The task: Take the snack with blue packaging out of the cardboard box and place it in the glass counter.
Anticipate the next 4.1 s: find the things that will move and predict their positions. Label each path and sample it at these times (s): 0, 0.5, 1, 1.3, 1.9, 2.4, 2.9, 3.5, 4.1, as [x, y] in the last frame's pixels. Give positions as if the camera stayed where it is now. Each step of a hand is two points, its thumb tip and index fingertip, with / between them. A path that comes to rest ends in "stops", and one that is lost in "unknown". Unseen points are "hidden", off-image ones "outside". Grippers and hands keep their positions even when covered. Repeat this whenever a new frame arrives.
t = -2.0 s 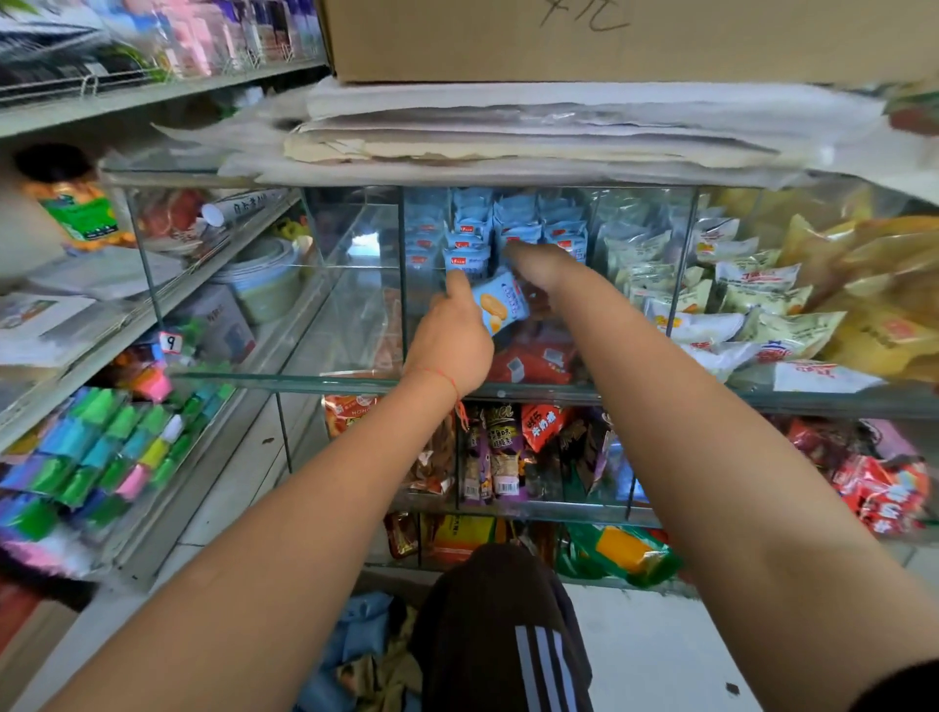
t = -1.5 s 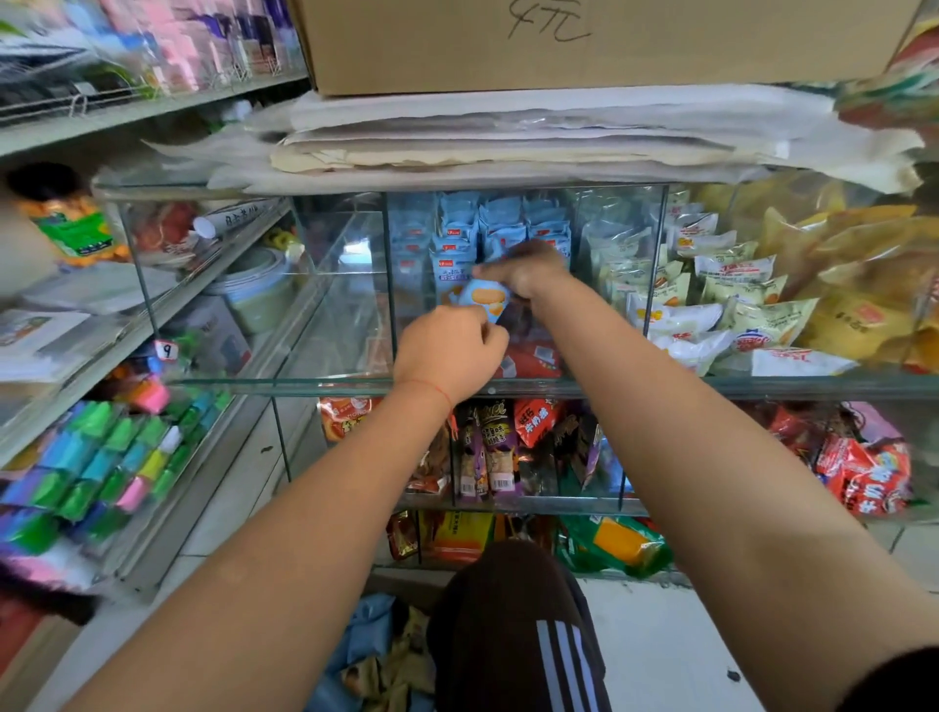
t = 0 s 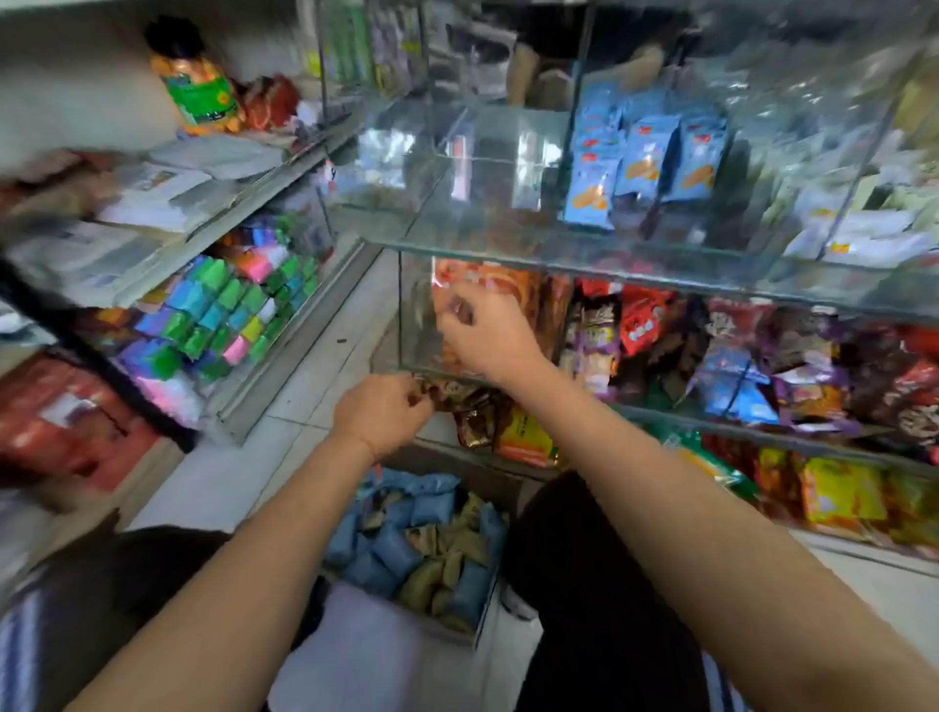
blue snack packet: hidden hidden [414, 512] [398, 517] [370, 513] [348, 481] [362, 347] [713, 117] [647, 212]
blue snack packet: hidden hidden [405, 469] [405, 469] [423, 494] [380, 445] [449, 302] [727, 92] [650, 168]
left hand: [429, 396]/[413, 417] [374, 518]/[367, 534] [380, 529]/[380, 544] [381, 513]/[381, 522] [381, 503]/[380, 502] [342, 457]/[361, 466] [366, 320]/[383, 326] [712, 151]/[708, 94] [655, 226]/[631, 190]
right hand: [446, 314]/[443, 318] [415, 492]/[415, 493] [434, 518]/[429, 492] [388, 518]/[410, 526] [432, 517]/[447, 489] [398, 438]/[380, 448] [458, 279]/[434, 285] [703, 120]/[719, 113] [663, 172]/[665, 168]

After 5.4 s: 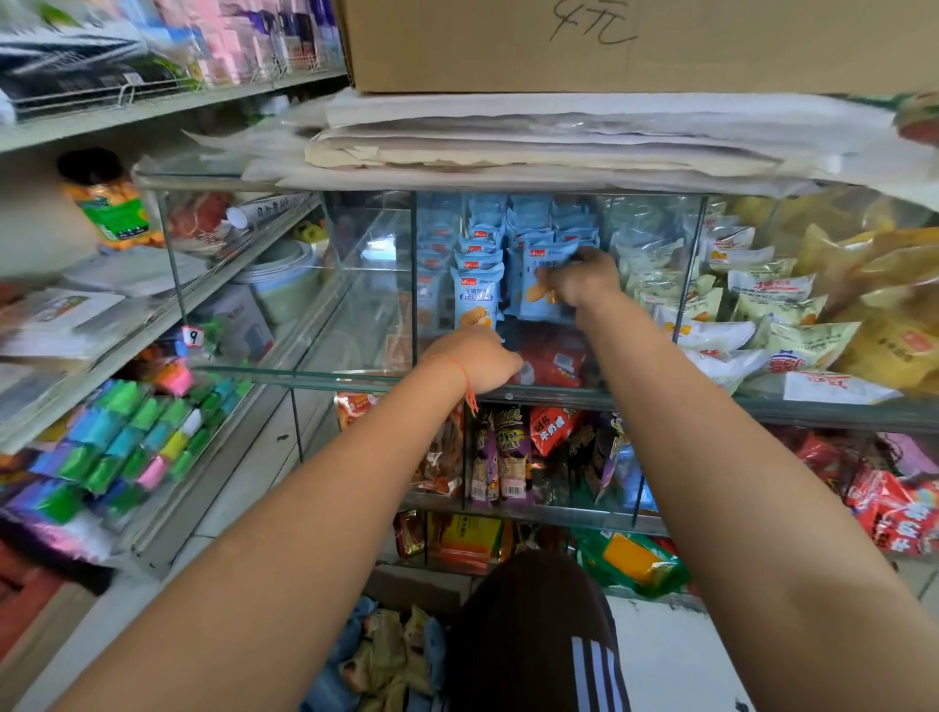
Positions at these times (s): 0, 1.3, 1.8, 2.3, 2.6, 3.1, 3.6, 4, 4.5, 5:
blue snack packet: [546, 280] [531, 306] stops
blue snack packet: hidden hidden hidden hidden hidden [326, 650] [304, 651] [290, 641] [265, 618] [312, 435]
blue snack packet: [330, 604] [330, 604] [330, 604] [330, 604] [330, 604] [330, 604] [330, 604] [333, 614] [319, 599] [395, 401]
left hand: [515, 356]/[496, 371] [515, 363]/[489, 367] [510, 338]/[505, 338] [263, 482]/[266, 511] [252, 586]/[263, 599] [297, 687]/[300, 693] [315, 615]/[315, 627] [290, 621]/[292, 626] [266, 587]/[276, 598] [331, 380]/[347, 383]
right hand: [541, 279]/[546, 267] [535, 305]/[545, 297] [540, 282]/[565, 266] [293, 447]/[291, 456] [310, 567]/[316, 578] [314, 687]/[335, 683] [328, 618]/[322, 642] [335, 633]/[338, 597] [306, 593]/[305, 602] [356, 380]/[374, 379]

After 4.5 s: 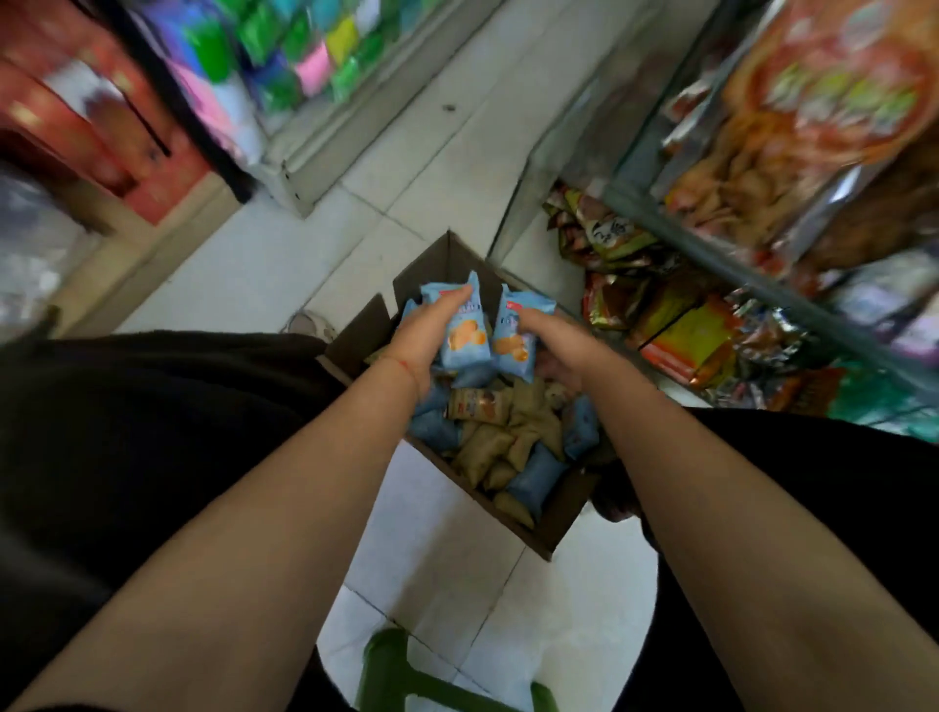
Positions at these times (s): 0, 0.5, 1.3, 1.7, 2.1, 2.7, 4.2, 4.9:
blue snack packet: [462, 324] hidden outside outside outside outside outside hidden
blue snack packet: [518, 332] hidden outside outside outside outside hidden hidden

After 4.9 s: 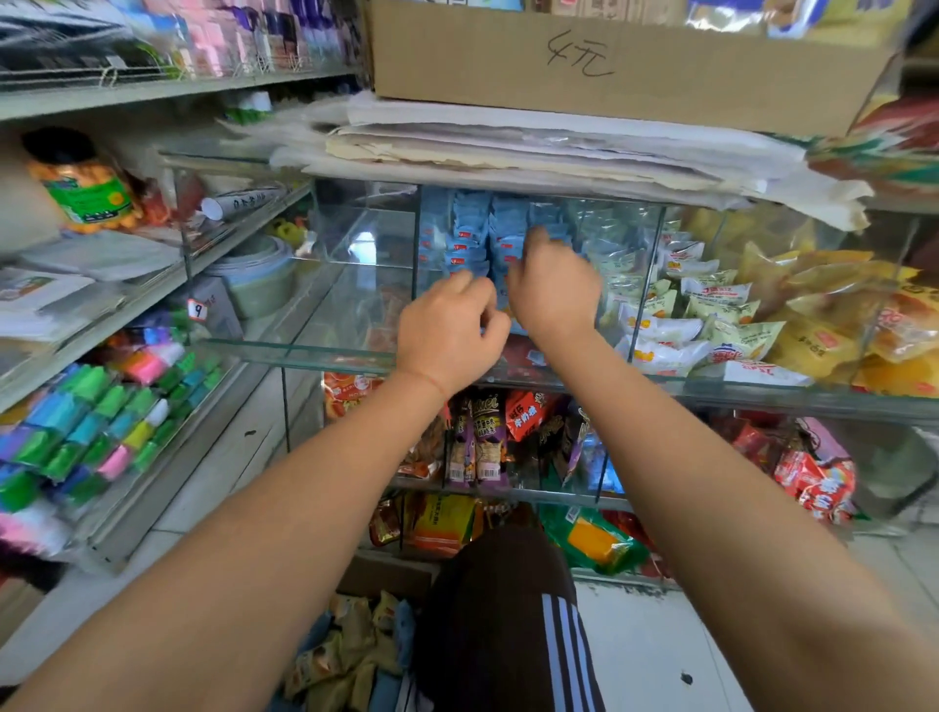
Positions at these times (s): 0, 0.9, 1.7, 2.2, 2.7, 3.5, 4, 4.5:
blue snack packet: hidden [223, 652] [243, 684] [220, 623] [217, 539] [519, 297] [507, 342] [500, 329]
blue snack packet: hidden hidden [296, 674] [266, 593] [274, 501] [560, 256] [465, 288] [459, 292]
left hand: [489, 308]/[482, 320] [246, 689]/[240, 677] [262, 658]/[236, 657] [233, 578]/[256, 582] [226, 483]/[261, 502] [509, 325]/[507, 294] [517, 348]/[500, 332] [497, 322]/[484, 311]
right hand: [529, 257]/[540, 240] [292, 663]/[295, 652] [267, 660]/[283, 664] [271, 555]/[249, 587] [233, 505]/[251, 484] [538, 270]/[551, 269] [465, 299]/[472, 279] [498, 255]/[491, 276]

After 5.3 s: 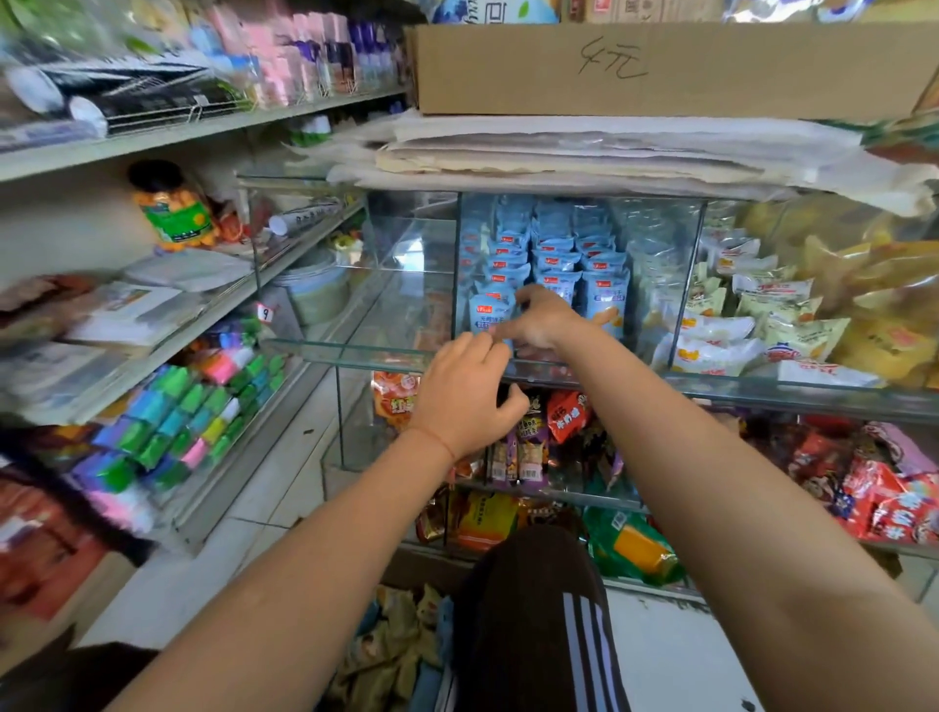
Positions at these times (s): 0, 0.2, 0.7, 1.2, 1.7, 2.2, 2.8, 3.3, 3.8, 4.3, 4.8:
blue snack packet: hidden hidden hidden hidden hidden [307, 619] [245, 565] [258, 545] [517, 321] [535, 335] [535, 336]
blue snack packet: hidden hidden hidden [330, 615] [349, 629] [343, 587] [313, 541] [323, 516] [605, 307] [567, 281] [552, 299]
left hand: [514, 384]/[502, 363] [510, 386]/[500, 363] [406, 448]/[396, 429] [300, 634]/[294, 636] [324, 662]/[317, 650] [306, 591]/[313, 597] [249, 527]/[272, 546] [260, 514]/[289, 518] [532, 346]/[509, 318] [526, 343]/[538, 319] [523, 339]/[536, 315]
right hand: [488, 329]/[515, 296] [493, 330]/[518, 303] [406, 384]/[415, 384] [348, 598]/[353, 600] [357, 632]/[353, 607] [325, 583]/[348, 573] [293, 509]/[298, 529] [331, 469]/[315, 493] [609, 270]/[613, 284] [551, 283]/[579, 265] [560, 304]/[580, 280]

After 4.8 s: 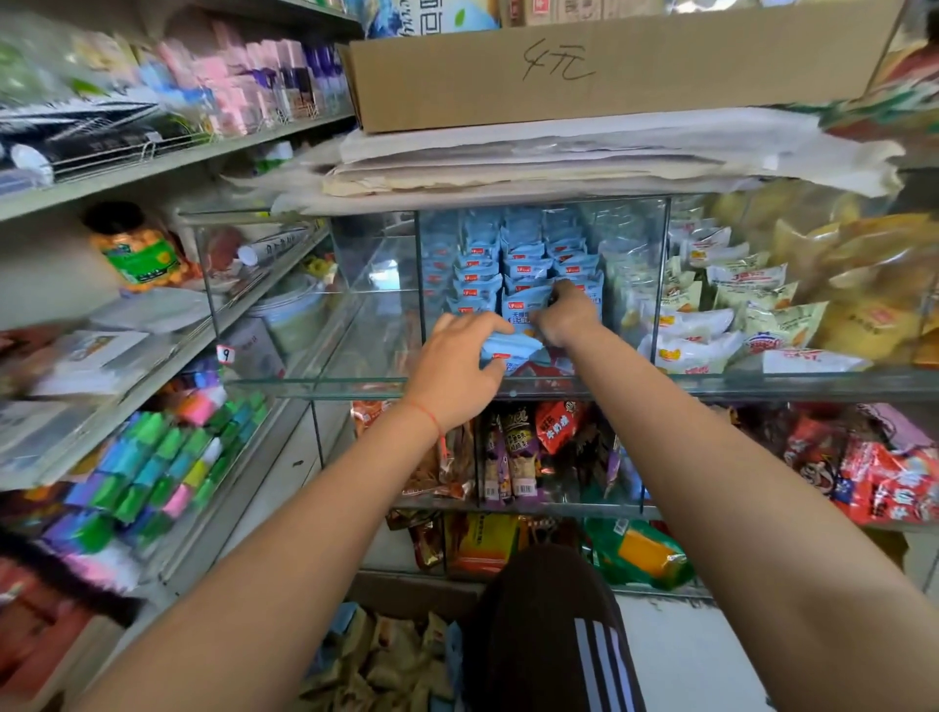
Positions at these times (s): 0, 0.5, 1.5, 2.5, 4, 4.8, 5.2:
blue snack packet: [511, 351] [526, 323] [513, 334] hidden [509, 373] hidden hidden
blue snack packet: hidden hidden hidden [289, 649] [294, 389] [511, 305] [506, 316]
blue snack packet: hidden hidden hidden [316, 626] [335, 372] [576, 299] [580, 294]
left hand: [499, 355]/[510, 328] [510, 294]/[494, 287] [501, 354]/[491, 376] [309, 654]/[303, 630] [275, 362]/[350, 372] [530, 311]/[506, 317] [534, 311]/[511, 318]
right hand: [536, 313]/[554, 286] [509, 285]/[506, 305] [526, 315]/[541, 287] [325, 632]/[322, 613] [334, 396]/[357, 418] [580, 299]/[563, 274] [592, 342]/[569, 321]

